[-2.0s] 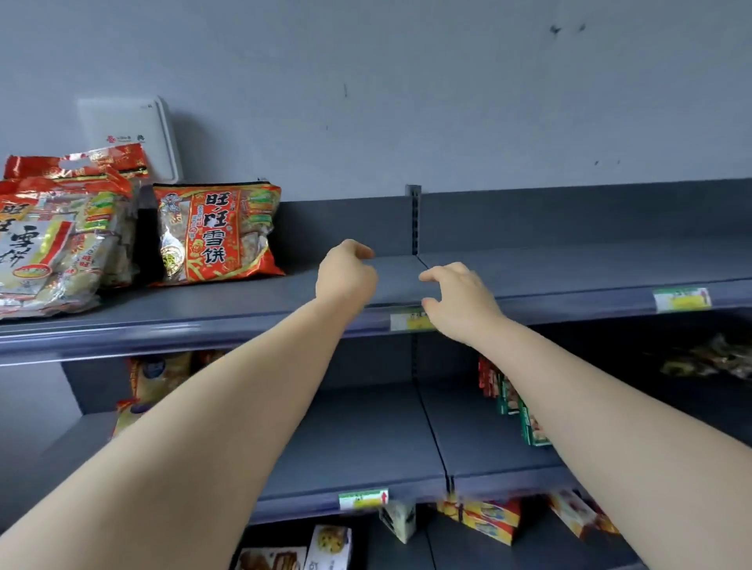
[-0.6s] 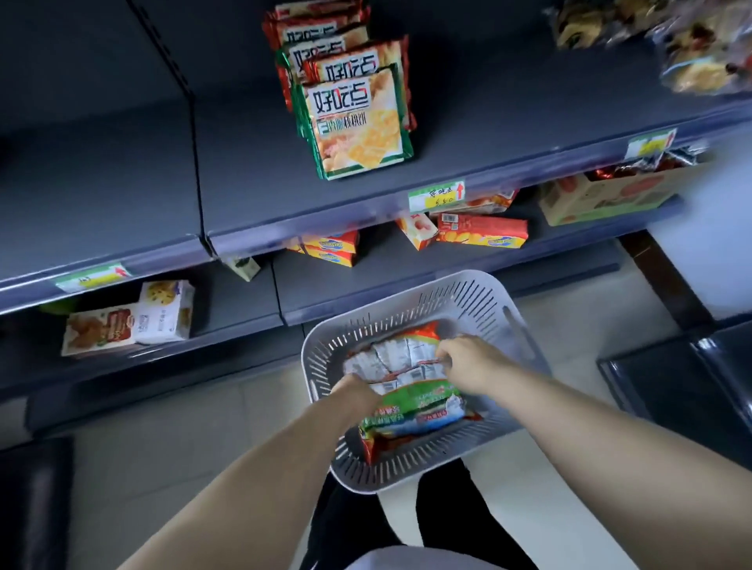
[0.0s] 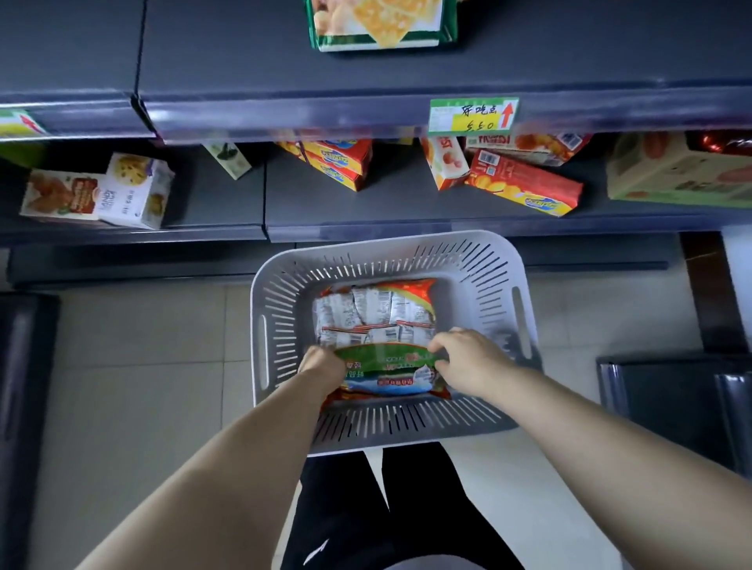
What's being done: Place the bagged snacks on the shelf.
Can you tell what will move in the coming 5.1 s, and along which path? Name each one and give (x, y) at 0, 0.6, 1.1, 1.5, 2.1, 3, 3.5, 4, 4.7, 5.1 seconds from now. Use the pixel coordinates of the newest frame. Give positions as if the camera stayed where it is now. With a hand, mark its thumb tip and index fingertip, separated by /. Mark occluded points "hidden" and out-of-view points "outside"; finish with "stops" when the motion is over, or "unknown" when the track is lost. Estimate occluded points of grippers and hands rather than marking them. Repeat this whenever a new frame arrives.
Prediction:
red bag of rice crackers: (378, 343) (385, 340) (371, 328) (355, 292) (183, 293) outside hidden hidden hidden hidden
left hand: (331, 370)/(319, 360) (348, 337)/(342, 343) (320, 320)/(329, 343) (216, 255)/(276, 290) outside unknown
right hand: (439, 359)/(425, 341) (438, 366)/(428, 342) (439, 327)/(417, 302) (389, 260)/(394, 286) (18, 336)/(91, 269) unknown

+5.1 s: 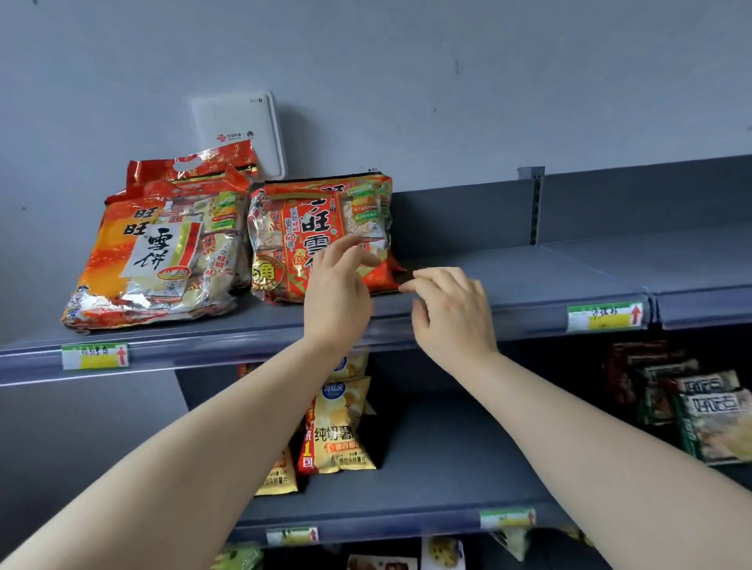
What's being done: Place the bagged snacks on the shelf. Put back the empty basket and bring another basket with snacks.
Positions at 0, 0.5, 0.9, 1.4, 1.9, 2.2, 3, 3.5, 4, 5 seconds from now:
left hand: (349, 276)/(372, 263) (661, 454)/(681, 438) outside outside outside outside outside unknown
right hand: (420, 304)/(406, 291) outside outside outside outside outside outside unknown

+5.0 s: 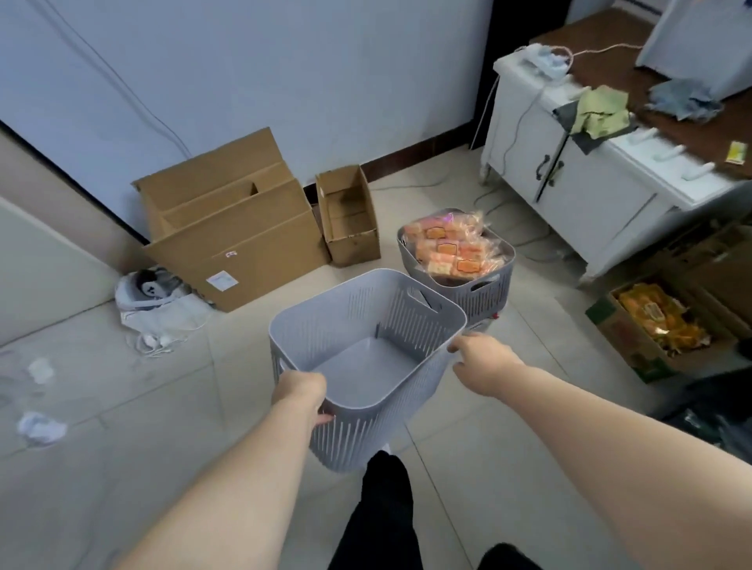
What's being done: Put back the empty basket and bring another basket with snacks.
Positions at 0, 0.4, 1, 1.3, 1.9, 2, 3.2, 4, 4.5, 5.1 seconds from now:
gray slotted plastic basket: (367, 362) (325, 327) (333, 303) (361, 294) stops
gray slotted plastic basket: (458, 268) (458, 268) (458, 268) (458, 268) (458, 268) (458, 268) (449, 265) (448, 266) (456, 231) (485, 230)
clear pastry pack with purple label: (444, 227) (444, 227) (444, 227) (444, 227) (444, 227) (444, 227) (444, 224) (445, 228) (454, 190) (486, 182)
clear pastry pack with purple label: (452, 249) (452, 249) (452, 249) (452, 249) (452, 249) (452, 249) (448, 244) (447, 247) (464, 206) (495, 201)
left hand: (320, 386)/(315, 374) (305, 344)/(305, 343) (335, 309)/(334, 317) (359, 305)/(364, 304) (403, 237)/(403, 241) (407, 230)/(407, 234) (436, 212)/(430, 224) (429, 203)/(418, 224) (451, 165)/(434, 182) (491, 146)/(470, 176)
right hand: (459, 359)/(448, 346) (397, 292)/(392, 286) (410, 281)/(406, 278) (427, 281)/(422, 280) (480, 269)/(480, 272) (482, 265)/(483, 267) (480, 271)/(490, 277) (483, 270)/(494, 277) (523, 223)/(523, 258) (574, 223)/(554, 268)

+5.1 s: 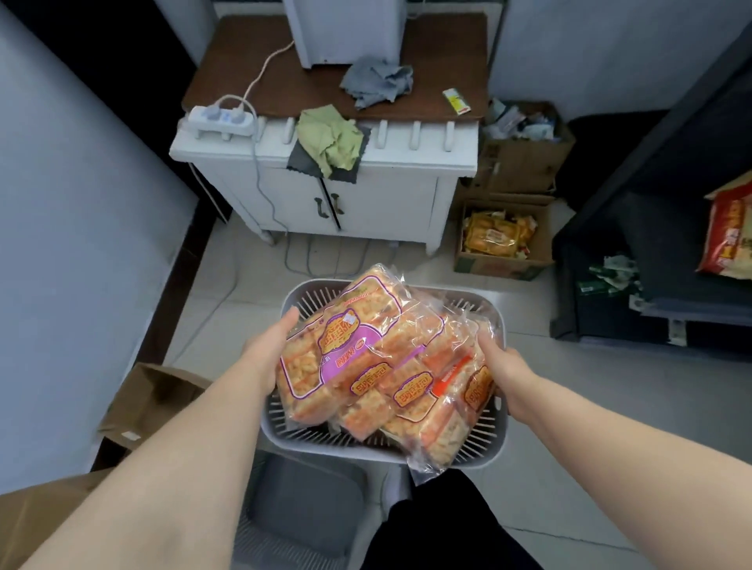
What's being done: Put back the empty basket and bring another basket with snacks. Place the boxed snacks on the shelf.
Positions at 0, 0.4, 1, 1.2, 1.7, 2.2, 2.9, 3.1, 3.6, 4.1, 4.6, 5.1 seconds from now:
gray slotted plastic basket: (385, 374) (487, 394) outside outside outside outside outside outside outside outside hidden outside
clear pastry pack with purple label: (341, 341) (447, 344) outside outside outside outside hidden hidden hidden hidden hidden hidden
clear pastry pack with purple label: (382, 367) (493, 392) outside outside outside outside hidden hidden hidden hidden hidden hidden
left hand: (307, 306)/(307, 333) (423, 299)/(396, 312) outside outside outside outside unknown
right hand: (475, 320)/(481, 350) (652, 387)/(613, 404) outside outside outside unknown

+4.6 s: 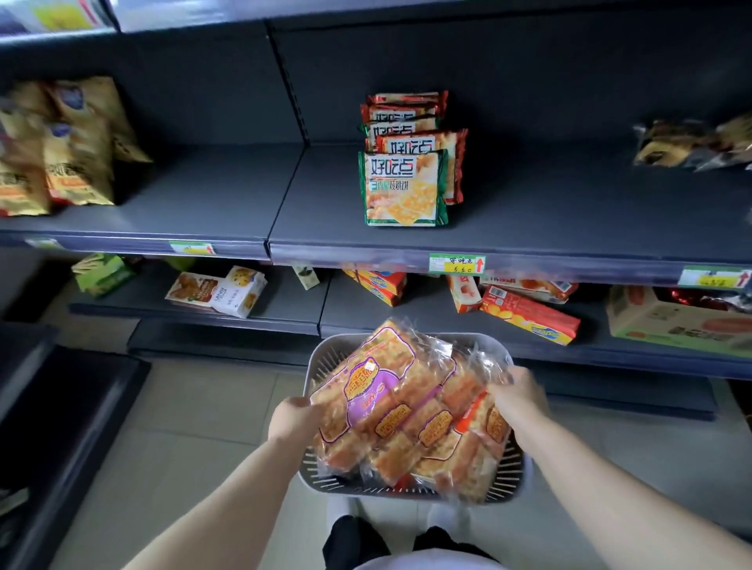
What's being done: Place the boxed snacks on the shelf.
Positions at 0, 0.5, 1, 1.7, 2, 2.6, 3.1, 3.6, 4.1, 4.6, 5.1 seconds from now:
clear pastry pack with purple label: (367, 388) (364, 390) (369, 392) (384, 404) (385, 404) (390, 394) (380, 392) (372, 396) (372, 403) (401, 412) (433, 444)
left hand: (325, 409)/(323, 417) (331, 425)/(325, 434) (337, 418)/(326, 428) (340, 431)/(318, 419) (341, 436)/(329, 420) (352, 444)/(346, 452) (346, 436)/(321, 405) (360, 432)/(344, 401) (388, 454)/(384, 467) (345, 396)/(330, 392) (374, 425)/(368, 430)
right hand: (490, 383)/(498, 370) (420, 358)/(437, 330) (421, 359)/(445, 347) (453, 392)/(452, 369) (459, 396)/(449, 374) (450, 331)/(434, 324) (430, 368)/(463, 340) (391, 452)/(398, 464) (428, 435)/(447, 446) (454, 462)/(477, 454) (513, 486)/(505, 470)

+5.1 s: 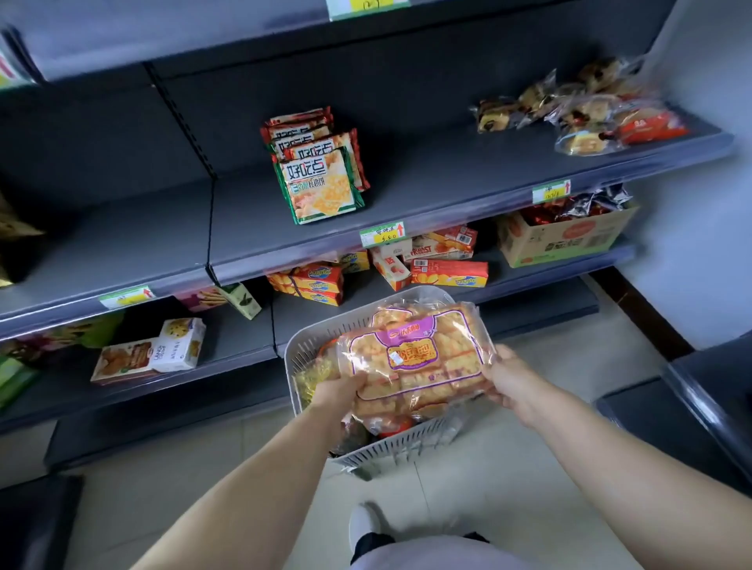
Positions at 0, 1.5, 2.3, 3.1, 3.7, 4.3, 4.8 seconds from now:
clear pastry pack with purple label: (416, 356) outside outside outside outside stops
left hand: (365, 375)/(361, 385) outside outside outside outside (60, 183)/(67, 131) (193, 233)/(209, 207)
right hand: (483, 367)/(473, 357) (111, 167)/(96, 141) outside outside outside (152, 165)/(156, 124) (306, 236)/(302, 214)

